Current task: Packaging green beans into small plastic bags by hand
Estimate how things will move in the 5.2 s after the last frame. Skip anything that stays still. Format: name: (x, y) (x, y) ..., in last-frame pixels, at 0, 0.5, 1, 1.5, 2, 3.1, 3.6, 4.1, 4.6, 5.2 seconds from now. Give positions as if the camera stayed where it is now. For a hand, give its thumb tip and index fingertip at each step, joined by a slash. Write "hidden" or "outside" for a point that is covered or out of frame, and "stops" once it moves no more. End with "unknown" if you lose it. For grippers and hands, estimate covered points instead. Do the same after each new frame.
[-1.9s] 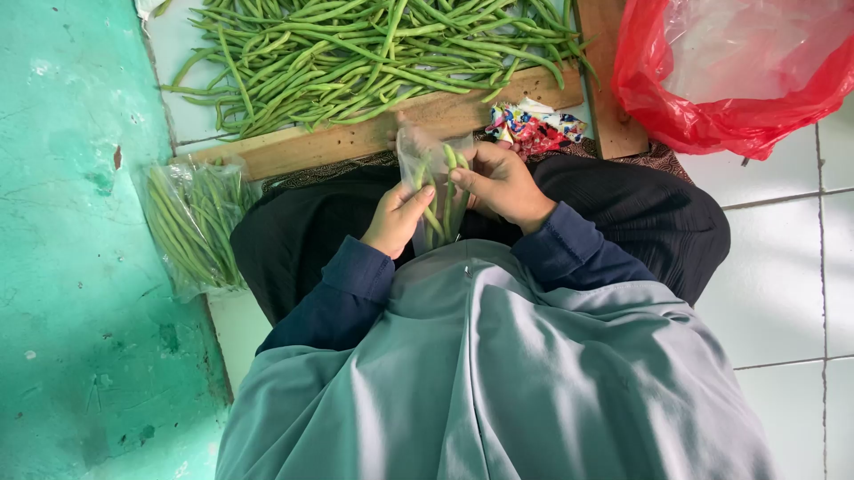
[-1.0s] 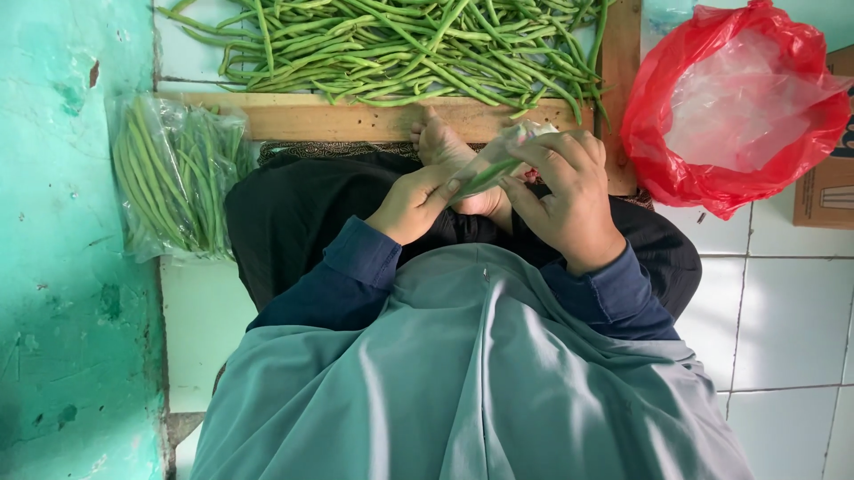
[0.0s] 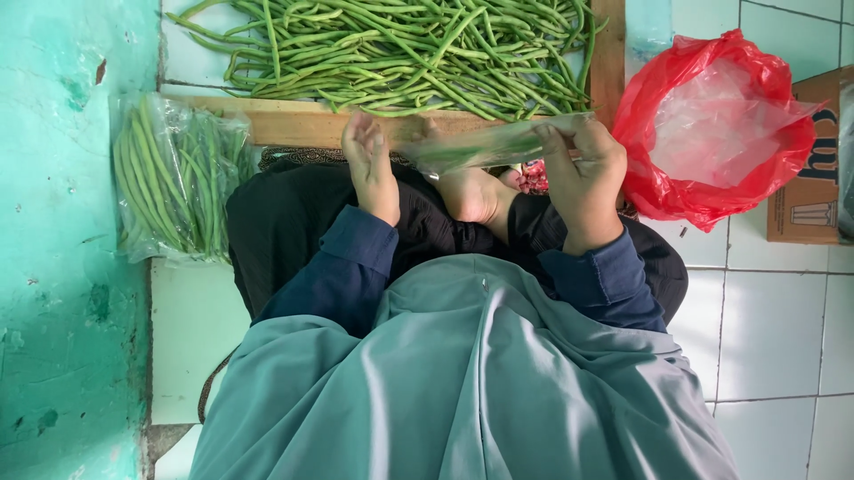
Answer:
small clear plastic bag of green beans: (491, 144) (418, 111) (406, 121) (398, 94) (369, 58) (358, 59) (352, 80) (344, 85) (385, 106) (418, 129)
green bean: hidden hidden hidden hidden (496, 100) (497, 96) (509, 109) (510, 116) (467, 121) (433, 135)
left hand: (380, 137)/(358, 115) (394, 122)/(419, 109) (383, 124)/(397, 116) (374, 101)/(390, 98) (342, 67)/(360, 64) (333, 72)/(350, 69) (326, 94)/(342, 93) (315, 99)/(331, 99) (365, 113)/(373, 116) (407, 135)/(412, 133)
right hand: (544, 128)/(540, 128) (535, 134)/(525, 137) (487, 155)/(479, 144) (541, 129)/(535, 118) (510, 113)/(511, 104) (527, 116)/(536, 108) (558, 154)/(568, 144) (558, 160)/(569, 151) (516, 164)/(524, 155) (483, 166)/(486, 156)

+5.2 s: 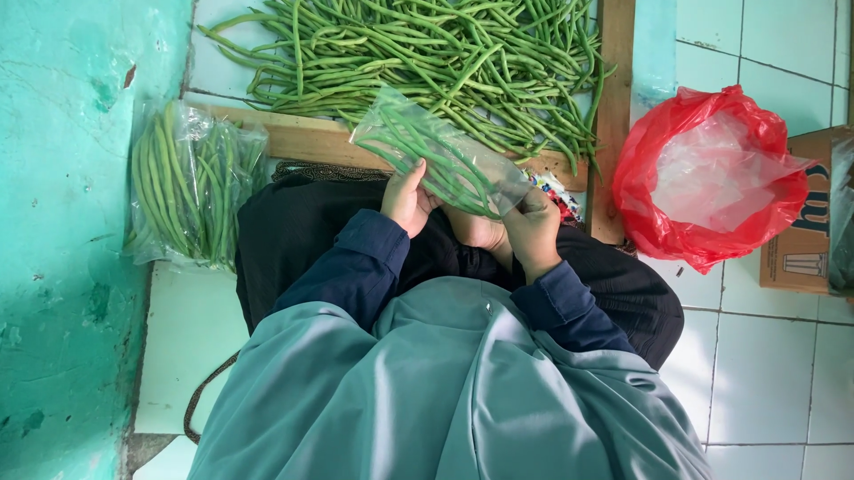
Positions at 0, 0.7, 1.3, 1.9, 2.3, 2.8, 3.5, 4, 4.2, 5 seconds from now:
small clear plastic bag of green beans: (438, 153) (397, 126) (385, 106) (384, 100) (382, 107) (369, 112) (400, 140) (423, 162) (423, 164) (441, 172)
green bean: hidden (560, 122) (551, 134) (546, 135) (545, 117) (522, 162) (495, 183) (452, 171) (442, 172) hidden
left hand: (425, 158)/(429, 157) (377, 130)/(386, 130) (361, 111)/(374, 110) (361, 106)/(371, 102) (359, 115)/(372, 114) (353, 122)/(364, 119) (394, 147)/(394, 148) (421, 165)/(419, 159) (423, 169)/(420, 160) (428, 182)/(435, 174)
right hand: (498, 193)/(502, 184) (535, 171)/(535, 162) (577, 165)/(582, 161) (576, 166)/(580, 163) (598, 149)/(602, 152) (595, 195)/(604, 196) (569, 210)/(571, 209) (510, 216)/(515, 208) (502, 212)/(505, 202) (472, 236)/(474, 210)

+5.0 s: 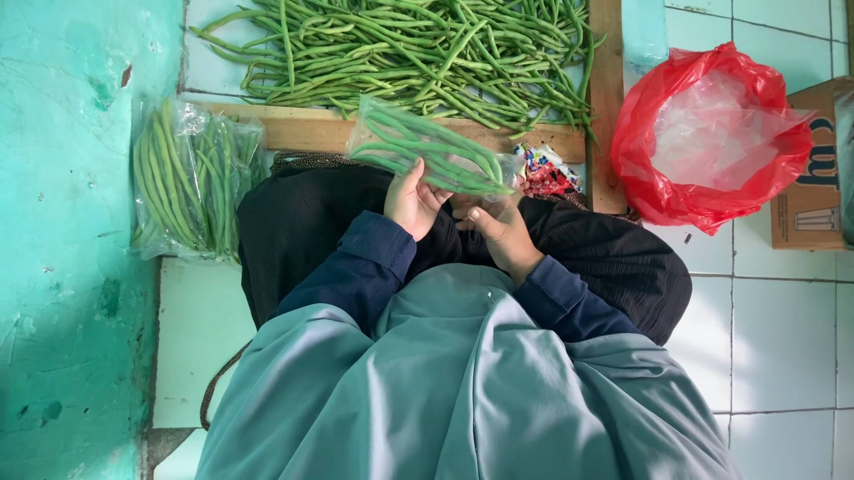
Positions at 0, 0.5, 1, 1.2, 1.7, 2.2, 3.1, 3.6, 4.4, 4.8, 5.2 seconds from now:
small clear plastic bag of green beans: (435, 149) (522, 164) (492, 212) (486, 203) (478, 193) (481, 189) (523, 190) (452, 126) (360, 76) (356, 74) (357, 65)
left hand: (423, 161)/(430, 154) (484, 242)/(495, 234) (482, 237)/(487, 220) (472, 225)/(478, 211) (466, 213)/(467, 206) (459, 212)/(463, 204) (464, 191)/(464, 162) (410, 154)/(438, 153) (336, 87)/(358, 70) (333, 86)/(351, 72) (331, 78)/(349, 61)
right hand: (470, 210)/(471, 185) (522, 169)/(542, 149) (515, 192)/(532, 152) (519, 185)/(531, 143) (485, 205)/(490, 198) (503, 189)/(506, 176) (564, 178)/(570, 183) (563, 127)/(552, 141) (534, 117)/(531, 121) (520, 137)/(522, 130) (508, 132)/(514, 119)

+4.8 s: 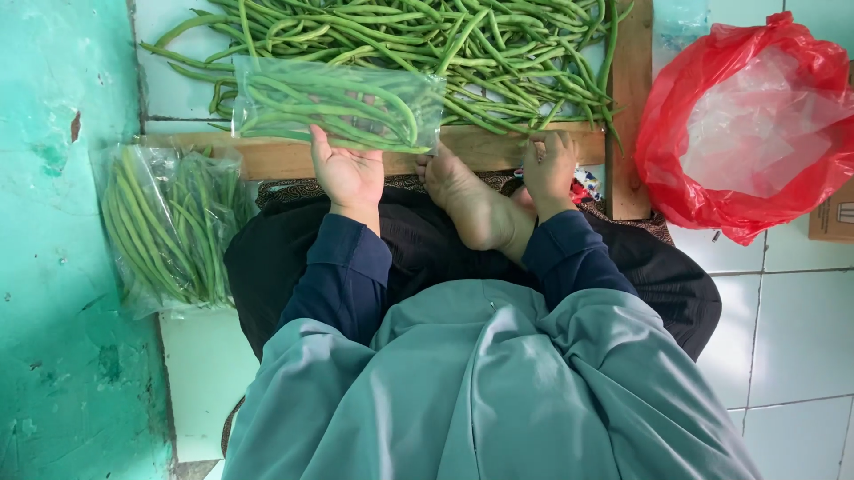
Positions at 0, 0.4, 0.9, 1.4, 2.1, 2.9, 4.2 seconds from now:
small clear plastic bag of green beans: (338, 105) (338, 98) (339, 96) (345, 96) (344, 88) (331, 133) (367, 164)
green bean: hidden hidden hidden (480, 108) (481, 112) (524, 160) (446, 180)
left hand: (313, 123)/(332, 103) (310, 118)/(328, 95) (308, 116)/(325, 91) (317, 114)/(335, 86) (313, 104)/(332, 81) (303, 152)/(324, 127) (344, 176)/(368, 155)
right hand: (531, 143)/(533, 136) (517, 139)/(524, 122) (522, 126)/(528, 118) (519, 114)/(520, 89) (512, 144)/(513, 132) (591, 194)/(590, 187) (506, 217)/(514, 206)

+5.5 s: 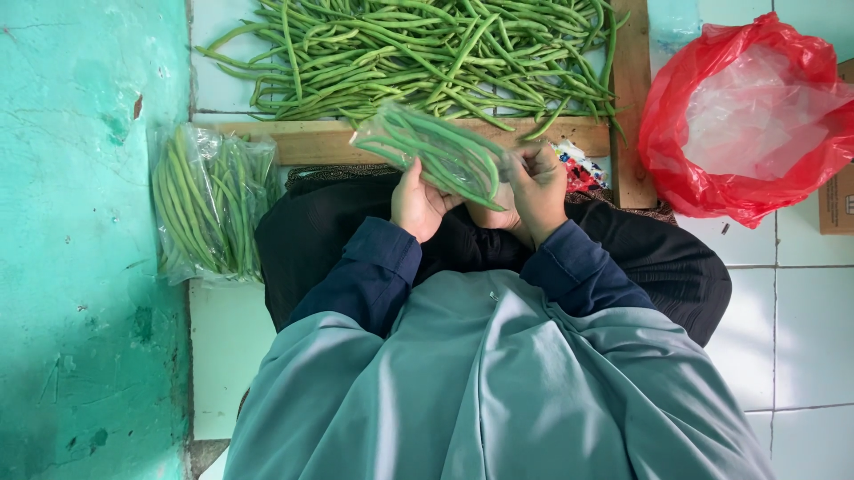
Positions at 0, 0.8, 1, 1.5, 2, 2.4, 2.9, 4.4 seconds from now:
small clear plastic bag of green beans: (434, 155) (490, 219) (494, 220) (475, 215) (476, 211) (471, 212) (486, 227) (461, 194)
left hand: (417, 154)/(446, 152) (494, 230)/(487, 201) (505, 233)/(487, 239) (478, 215)/(483, 210) (472, 232)/(470, 218) (467, 223)/(465, 209) (485, 226)/(480, 220) (425, 240)/(410, 202)
right hand: (504, 155)/(511, 155) (524, 201)/(530, 205) (549, 223)/(544, 209) (489, 213)/(493, 214) (495, 210)/(495, 213) (494, 215)/(495, 215) (502, 227)/(514, 229) (484, 200)/(481, 197)

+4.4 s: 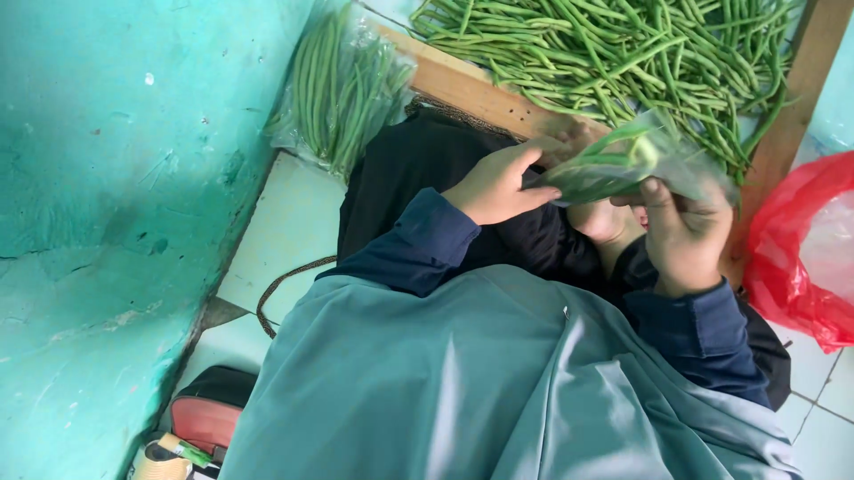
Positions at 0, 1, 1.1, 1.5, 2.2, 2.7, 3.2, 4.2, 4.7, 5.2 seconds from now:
small clear plastic bag of green beans: (621, 164) (372, 69) (365, 84) (360, 105) (361, 112) stops
left hand: (556, 195)/(564, 151) (323, 129)/(319, 122) (321, 138)/(316, 128) (351, 169)/(293, 154) (311, 180)/(300, 187) (310, 173)/(296, 184) (455, 184)/(433, 133) (563, 228)/(573, 204) (565, 249)/(577, 232) (550, 235)/(563, 224)
right hand: (650, 175)/(641, 175) (424, 42)/(421, 33) (414, 57)/(412, 51) (416, 67)/(411, 61) (436, 93)/(443, 69) (526, 171)/(527, 161) (631, 218)/(635, 206) (634, 210)/(627, 217) (641, 203)/(636, 214) (624, 233)/(645, 233)

